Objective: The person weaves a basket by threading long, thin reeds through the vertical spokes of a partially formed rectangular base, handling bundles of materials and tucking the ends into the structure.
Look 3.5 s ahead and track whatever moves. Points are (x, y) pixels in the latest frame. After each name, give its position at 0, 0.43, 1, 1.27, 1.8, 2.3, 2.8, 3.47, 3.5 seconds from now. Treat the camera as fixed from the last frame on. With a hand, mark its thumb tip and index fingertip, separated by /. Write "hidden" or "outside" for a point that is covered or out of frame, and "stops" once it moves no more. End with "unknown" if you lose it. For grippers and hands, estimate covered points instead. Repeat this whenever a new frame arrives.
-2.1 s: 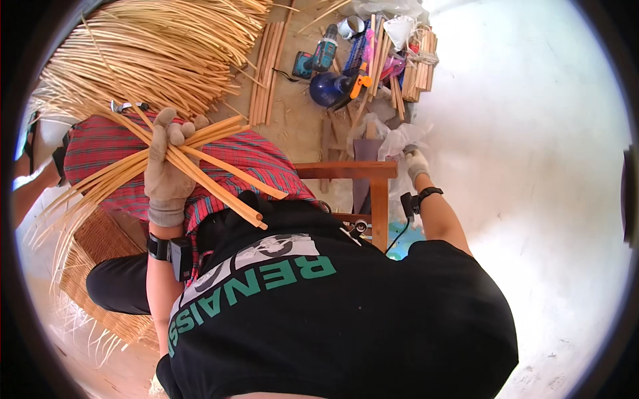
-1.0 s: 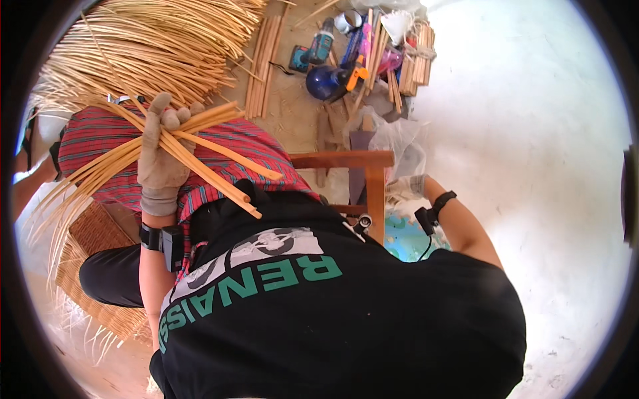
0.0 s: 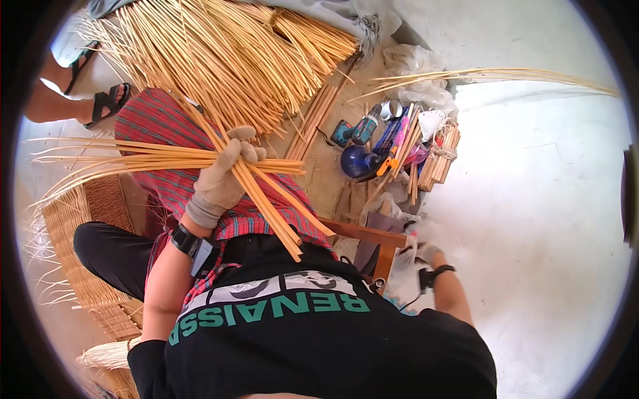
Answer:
handful of long reeds: (185, 157) (177, 164) (159, 159) (148, 168) (137, 183) (152, 167) (157, 143) (158, 149) (156, 154)
translucent plastic bag: (404, 261) (409, 214) (409, 132) stops
black smartphone: hidden (467, 253) outside hidden hidden hidden hidden hidden hidden
left hand: (229, 143)/(252, 130) (225, 149)/(243, 134) (222, 143)/(238, 128) (205, 151)/(218, 130) (176, 165)/(174, 150) (176, 163)/(175, 146) (187, 144)/(189, 131) (187, 146)/(187, 138) (182, 151)/(182, 144)
right hand: (413, 252)/(413, 250) (476, 264)/(482, 259) (427, 15)/outside unknown

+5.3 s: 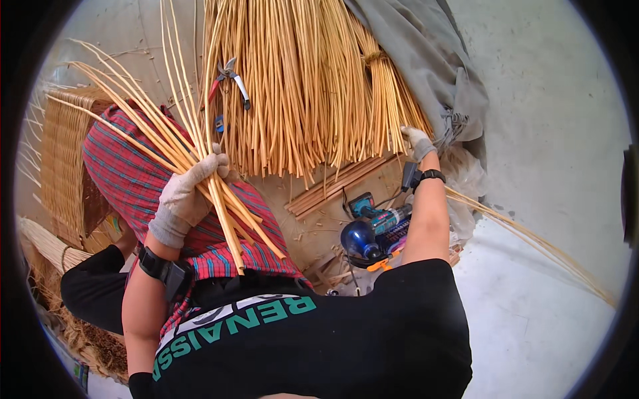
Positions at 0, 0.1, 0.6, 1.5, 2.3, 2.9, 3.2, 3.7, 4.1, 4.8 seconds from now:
handful of long reeds: (182, 152) (176, 155) (181, 154) (182, 148) (176, 149) (192, 143) (194, 138) (86, 177) (81, 231) (74, 156)
small bunch of reeds: hidden hidden hidden hidden hidden (377, 64) (392, 73) (374, 81) (376, 79) (362, 76)
left hand: (204, 159)/(215, 149) (202, 160)/(213, 150) (207, 158)/(216, 148) (204, 162)/(216, 147) (201, 164)/(210, 151) (209, 161)/(221, 146) (196, 154)/(211, 137) (92, 194)/(102, 189) (96, 270)/(99, 271) (265, 150)/(261, 136)
right hand: (395, 123)/(392, 124) (390, 122)/(387, 120) (385, 133)/(400, 127) (375, 134)/(396, 130) (368, 129)/(382, 122) (387, 124)/(401, 121) (405, 146)/(410, 144) (370, 155)/(379, 151) (369, 151)/(379, 152) (317, 112)/(305, 123)

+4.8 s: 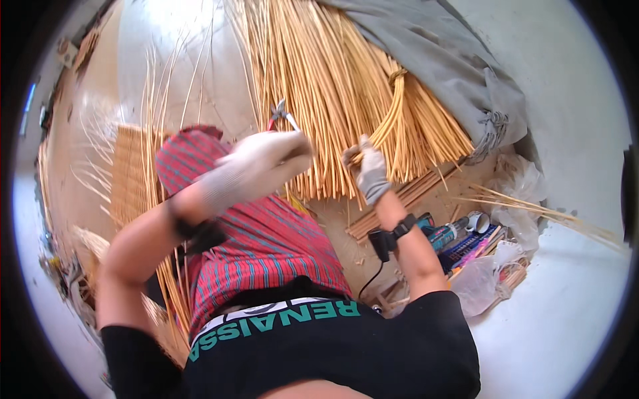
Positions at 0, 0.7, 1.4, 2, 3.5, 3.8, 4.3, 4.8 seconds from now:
handful of long reeds: (155, 204) (155, 204) (155, 204) (155, 204) (171, 193) (157, 195) (143, 188) (146, 180)
small bunch of reeds: (397, 95) (397, 91) (399, 91) (228, 261) (166, 203) (155, 195) hidden hidden
left hand: (305, 165)/(303, 155) (383, 174)/(380, 175) (368, 185)/(367, 180) (125, 357)/(122, 354) (189, 251)/(171, 228) (176, 250)/(177, 241) (163, 254)/(161, 242) (169, 249)/(165, 239)
right hand: (364, 136)/(355, 147) (381, 169)/(399, 138) (424, 164)/(437, 148) (414, 163)/(423, 160) (184, 195)/(187, 199) (168, 220)/(173, 216) (453, 176)/(463, 189) (434, 145)/(446, 151)

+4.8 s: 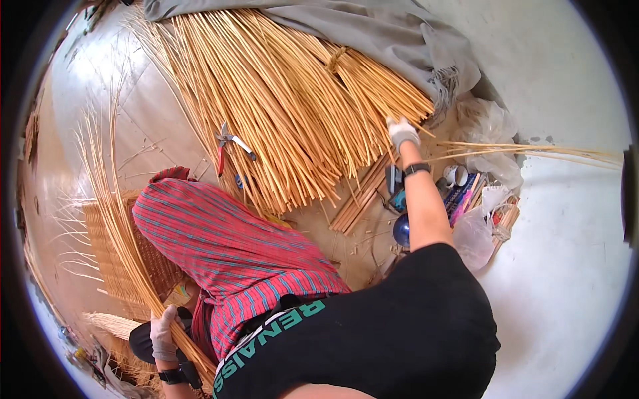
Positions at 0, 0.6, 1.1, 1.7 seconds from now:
handful of long reeds: (125, 249) (128, 252) (126, 253) (138, 267)
right hand: (390, 117)/(404, 119) (410, 101)/(414, 87) (409, 100)/(405, 85) (391, 108)/(403, 94)

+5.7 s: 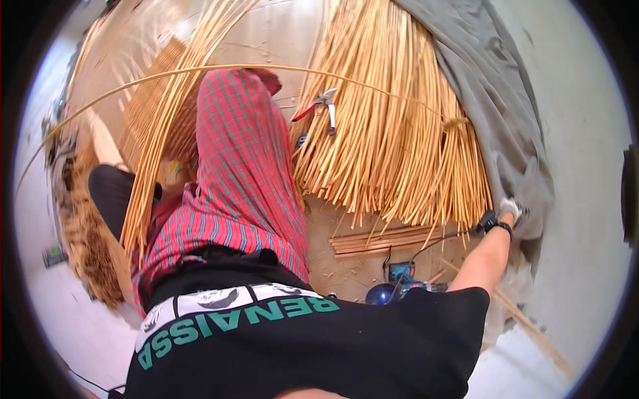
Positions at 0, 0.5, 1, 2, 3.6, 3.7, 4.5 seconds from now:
handful of long reeds: (165, 120) (165, 120) (165, 120) (149, 112) (150, 206) stops
large grey cloth: (494, 95) (477, 105) (409, 159) (353, 13) stops
partly woven rectangular basket: (160, 115) (160, 115) (160, 115) (160, 115) (160, 99) (163, 99) (169, 100)
right hand: (484, 193)/(491, 191) (504, 174)/(508, 171) (370, 278)/(364, 276) (281, 152)/(288, 149) (187, 135)/(172, 110) (193, 138)/(176, 110) (197, 111)/(199, 98)

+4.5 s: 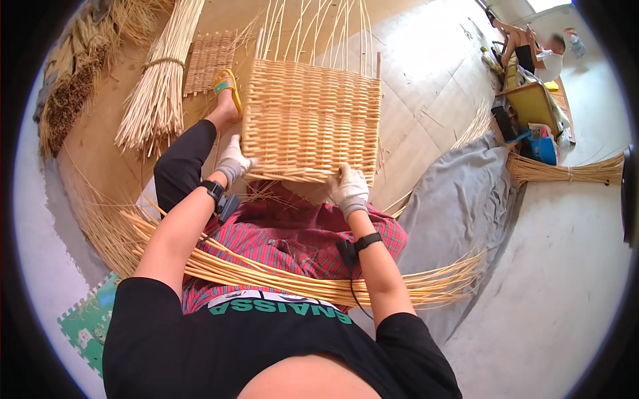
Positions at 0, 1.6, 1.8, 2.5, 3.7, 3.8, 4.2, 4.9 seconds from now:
partly woven rectangular basket: (313, 122) (287, 156) (285, 156) (263, 166) (269, 164) (271, 160) (271, 165) (268, 161)
thin weaving reed: hidden hidden hidden hidden (376, 195) (385, 199) (391, 202) hidden
left hand: (257, 160)/(243, 137) (224, 185)/(215, 156) (254, 190)/(241, 150) (323, 193)/(317, 168) (219, 174)/(204, 145) (227, 176)/(212, 142) (229, 155)/(222, 128) (286, 160)/(273, 163)
right hand: (330, 179)/(341, 171) (352, 167)/(364, 154) (333, 155)/(357, 140) (328, 198)/(335, 182) (415, 211)/(416, 205) (421, 215)/(420, 212) (397, 198)/(396, 196) (423, 173)/(435, 157)

